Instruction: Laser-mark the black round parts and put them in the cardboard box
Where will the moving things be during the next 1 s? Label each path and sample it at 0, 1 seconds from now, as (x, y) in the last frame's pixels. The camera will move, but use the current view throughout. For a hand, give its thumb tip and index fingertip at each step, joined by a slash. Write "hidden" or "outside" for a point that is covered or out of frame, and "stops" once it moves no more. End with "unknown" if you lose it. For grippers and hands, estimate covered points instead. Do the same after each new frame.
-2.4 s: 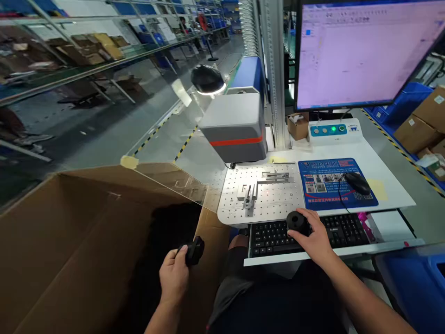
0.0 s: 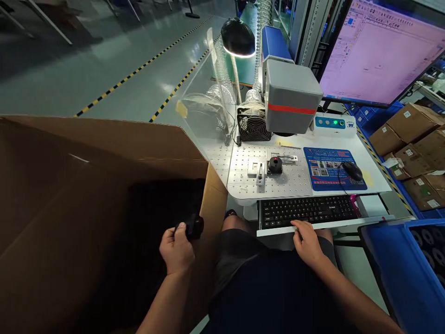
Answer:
right hand: (298, 232)/(290, 223) (294, 203)/(291, 194)

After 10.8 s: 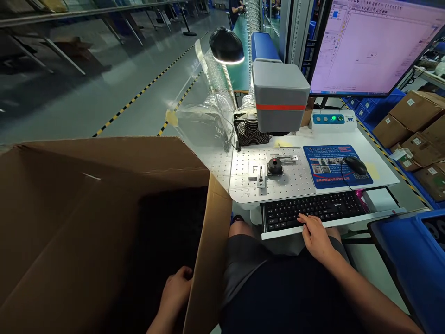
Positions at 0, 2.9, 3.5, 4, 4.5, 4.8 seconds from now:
black round part: (275, 167) outside hidden hidden hidden hidden
black round part: hidden hidden hidden (235, 271) (257, 289) (246, 296)
black round part: hidden hidden hidden (218, 257) (235, 269) (219, 296)
right hand: (306, 227)/(298, 215) outside unknown

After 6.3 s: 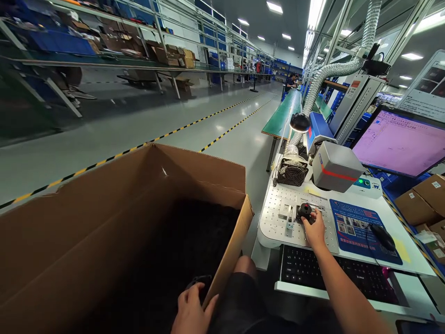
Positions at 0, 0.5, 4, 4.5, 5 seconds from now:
black round part: (305, 212) (306, 211) hidden outside hidden
black round part: (200, 287) (202, 284) hidden hidden (244, 306)

